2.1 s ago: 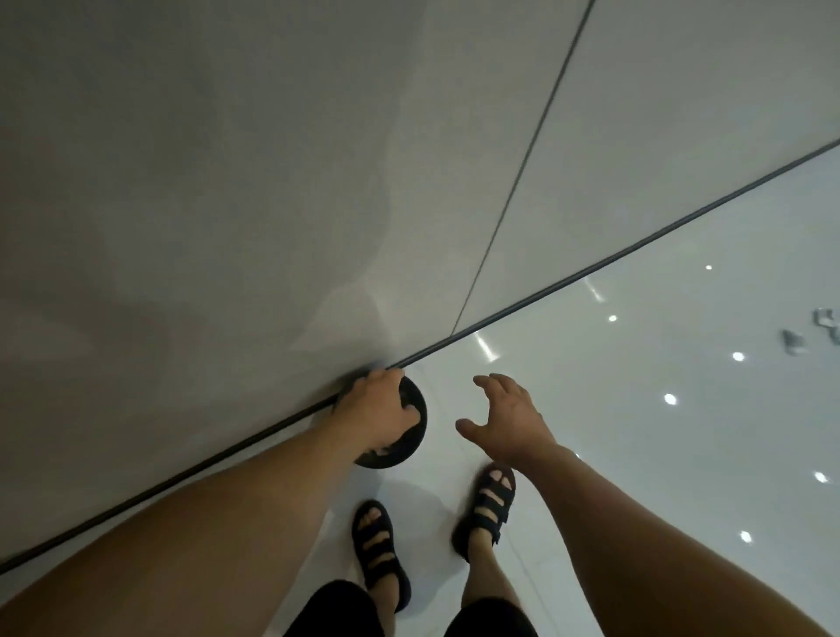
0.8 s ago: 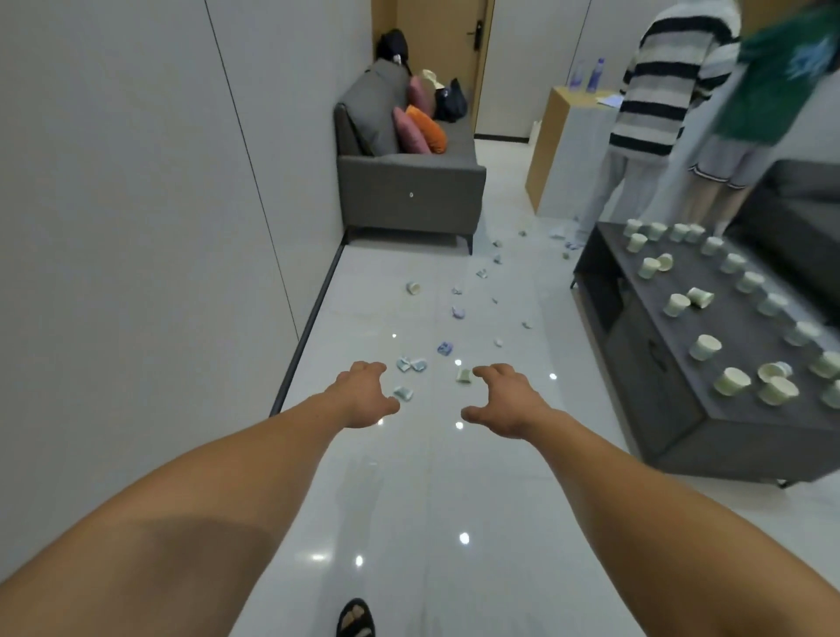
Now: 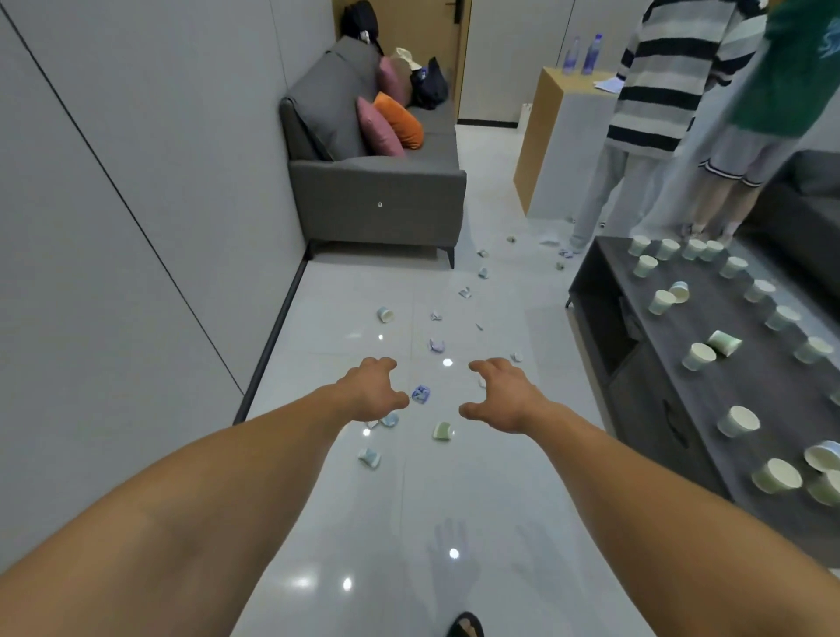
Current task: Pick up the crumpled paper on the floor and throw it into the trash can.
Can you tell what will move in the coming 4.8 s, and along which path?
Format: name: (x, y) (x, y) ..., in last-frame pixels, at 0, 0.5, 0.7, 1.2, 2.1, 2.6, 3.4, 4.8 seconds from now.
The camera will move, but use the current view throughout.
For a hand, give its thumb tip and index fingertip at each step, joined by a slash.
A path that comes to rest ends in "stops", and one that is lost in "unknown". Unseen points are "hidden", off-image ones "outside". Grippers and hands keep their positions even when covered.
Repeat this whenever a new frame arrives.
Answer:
crushed green paper cup: (444, 431) (444, 431) (444, 431) (444, 431) (427, 440) (372, 465) (332, 452) outside
crushed blue paper cup: (370, 458) (370, 458) (370, 458) (370, 458) (370, 458) (370, 458) (347, 436) outside
left hand: (404, 397)/(390, 360) (418, 321)/(402, 306) (419, 306)/(405, 296) (422, 364)/(405, 367) (424, 437)/(412, 442) (372, 462)/(363, 467) (331, 451)/(319, 456) outside
right hand: (461, 407)/(474, 361) (453, 329)/(459, 305) (450, 312)/(454, 294) (443, 364)/(438, 354) (431, 449)/(421, 431) (391, 461)/(372, 444) (355, 445)/(330, 432) outside

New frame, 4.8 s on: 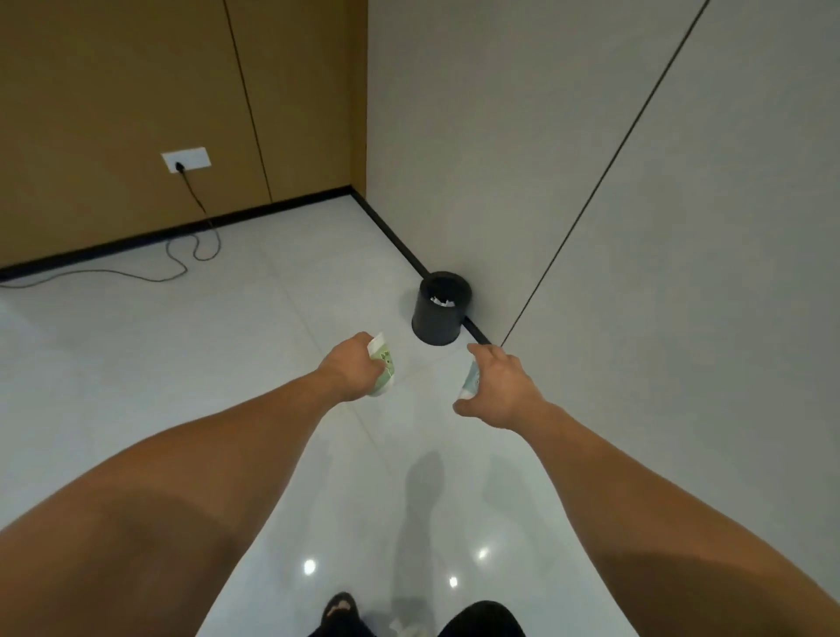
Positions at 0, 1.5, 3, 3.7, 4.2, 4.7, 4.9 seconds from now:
crushed green paper cup: (381, 363) (439, 169) hidden hidden hidden hidden hidden
crushed blue paper cup: (470, 380) (463, 183) hidden hidden hidden hidden hidden
left hand: (378, 359)/(374, 344) (439, 162)/(440, 160) (461, 241)/(468, 238) (516, 227)/(532, 237) (534, 341)/(573, 360) (673, 529)/(725, 569) (768, 622)/outside
right hand: (455, 403)/(472, 341) (449, 188)/(473, 171) (454, 251)/(481, 256) (505, 247)/(545, 269) (501, 374)/(541, 429) (624, 566)/outside outside

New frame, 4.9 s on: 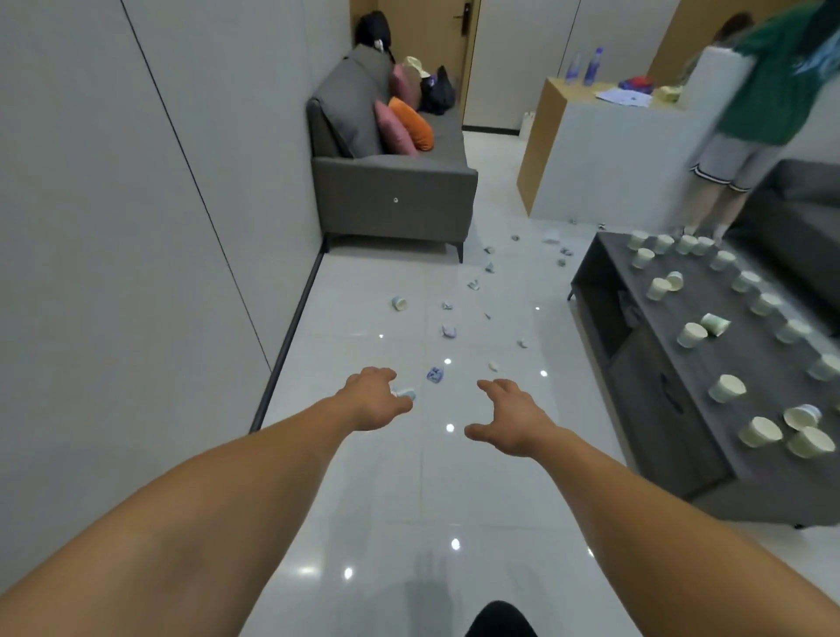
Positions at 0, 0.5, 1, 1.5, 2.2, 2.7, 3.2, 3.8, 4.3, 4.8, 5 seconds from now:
crushed blue paper cup: (407, 394) (407, 394) (407, 394) (407, 394) (404, 402) (381, 392) (365, 395) (321, 294) (300, 286) (276, 462) (290, 605)
flattened blue paper cup with white strip: (390, 396) (390, 396) (390, 396) (390, 396) (390, 396) (390, 396) (384, 393) (340, 291) (315, 266) (279, 385) (276, 514)
left hand: (410, 397)/(389, 371) (428, 300)/(409, 289) (405, 263)/(391, 259) (393, 332)/(382, 333) (397, 391)/(389, 394) (377, 387)/(376, 391) (359, 390)/(359, 394) (319, 289)/(314, 292) (299, 284)/(286, 289) (279, 473)/(261, 484) (292, 630)/(297, 628)
right hand: (467, 427)/(483, 378) (467, 306)/(472, 277) (426, 271)/(430, 255) (407, 335)/(406, 324) (407, 406)/(404, 396) (388, 400)/(382, 383) (388, 393)/(385, 389) (344, 290)/(337, 289) (320, 263)/(307, 263) (292, 375)/(262, 385) (292, 496)/(252, 520)

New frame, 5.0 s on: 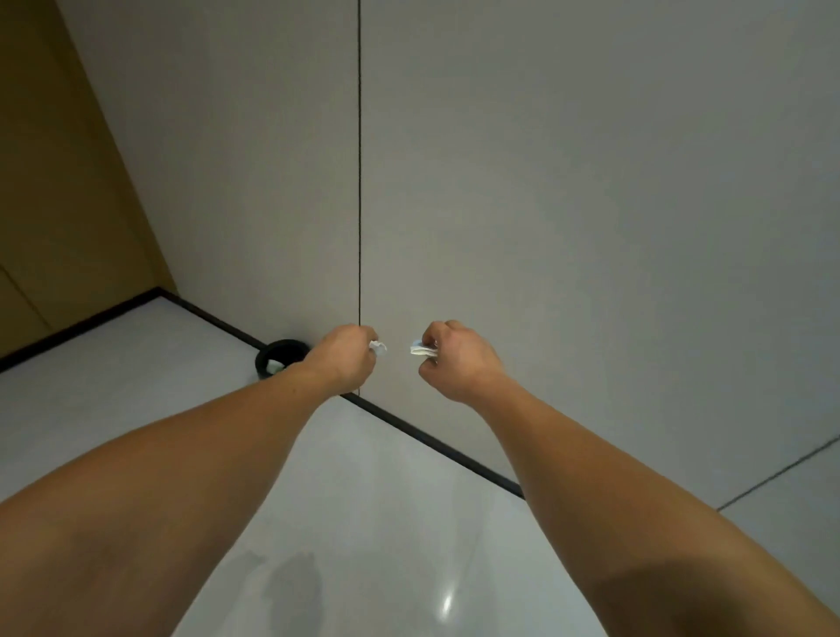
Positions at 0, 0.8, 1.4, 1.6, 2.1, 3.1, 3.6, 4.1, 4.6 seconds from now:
crushed blue paper cup: (378, 347) (226, 257) (215, 240) (239, 249) (275, 333) hidden hidden hidden hidden
flattened blue paper cup with white strip: (423, 349) (272, 256) (244, 243) (259, 251) (286, 334) hidden hidden hidden hidden
left hand: (368, 347)/(369, 355) (214, 254)/(222, 252) (206, 236)/(213, 235) (232, 245)/(239, 246) (272, 328)/(275, 329) (269, 285)/(282, 281) (320, 294)/(350, 287) (401, 410)/(445, 409) (592, 589)/(656, 610)
right hand: (429, 358)/(425, 341) (276, 259)/(273, 252) (243, 245)/(246, 240) (259, 253)/(263, 250) (283, 333)/(287, 333) (273, 297)/(296, 296) (316, 320)/(353, 318) (387, 455)/(439, 476) outside

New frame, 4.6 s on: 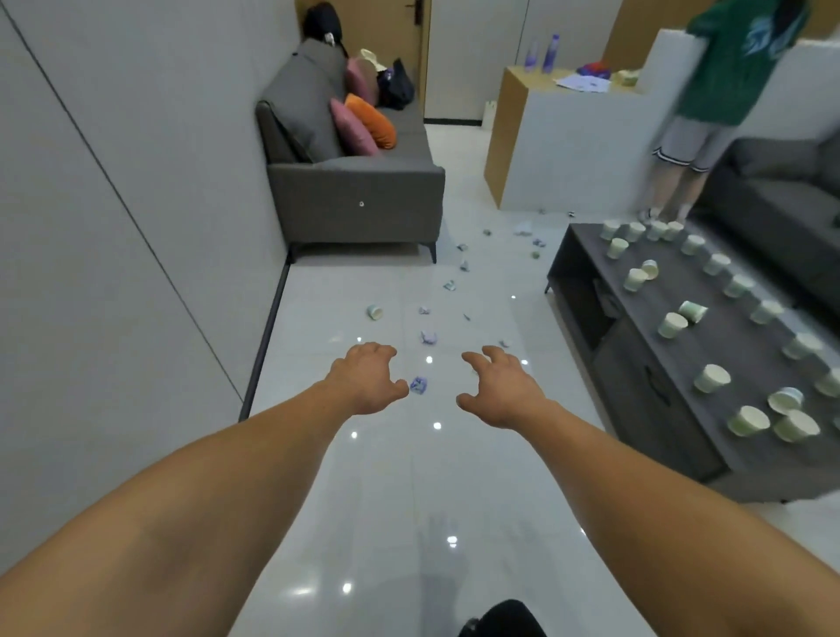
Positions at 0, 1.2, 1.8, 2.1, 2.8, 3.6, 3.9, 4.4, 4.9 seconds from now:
small white paper wad: (475, 371) (475, 371) (475, 371) (473, 372) (401, 366) (381, 328) (360, 295) (359, 326) outside
crumpled blue-purple wrapper: (417, 385) (417, 385) (417, 385) (417, 385) (417, 385) (403, 329) (385, 294) (368, 308) (419, 522)
left hand: (404, 381)/(391, 347) (452, 251)/(445, 247) (457, 352)/(451, 350) (460, 363)/(455, 363) (404, 364)/(400, 365) (382, 325)/(378, 326) (363, 291)/(354, 294) (365, 321)/(348, 329) (486, 629)/outside
right hand: (459, 396)/(467, 351) (473, 258)/(476, 250) (474, 362)/(472, 355) (475, 372)/(472, 369) (422, 379)/(418, 367) (405, 328)/(401, 329) (390, 291)/(383, 293) (370, 303)/(362, 308) (424, 509)/(406, 535)

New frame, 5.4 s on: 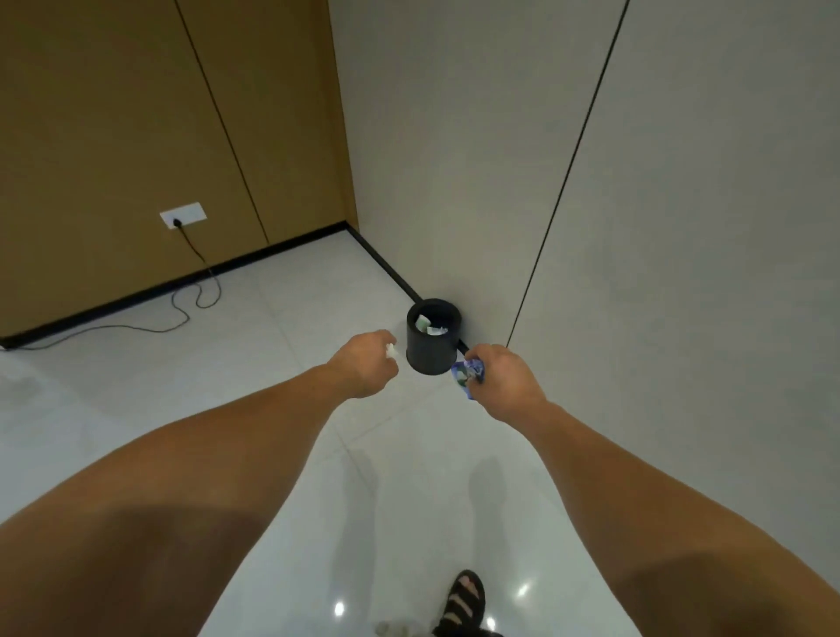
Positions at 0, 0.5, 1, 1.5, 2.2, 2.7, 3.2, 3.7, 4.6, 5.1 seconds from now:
small white paper wad: (391, 351) (377, 252) (414, 222) hidden hidden hidden hidden hidden hidden hidden
crumpled blue-purple wrapper: (467, 373) (422, 256) (441, 227) (444, 289) (432, 291) hidden hidden hidden hidden hidden
left hand: (391, 358)/(392, 338) (377, 254)/(377, 244) (413, 223)/(415, 223) (431, 286)/(431, 284) (424, 288)/(426, 278) (426, 235)/(431, 234) (479, 266)/(510, 262) (507, 533)/(582, 558) unknown
right hand: (474, 380)/(468, 362) (426, 257)/(425, 246) (443, 228)/(445, 224) (443, 290)/(447, 286) (434, 295)/(444, 290) (441, 236)/(464, 232) (482, 286)/(520, 297) (473, 602)/outside unknown

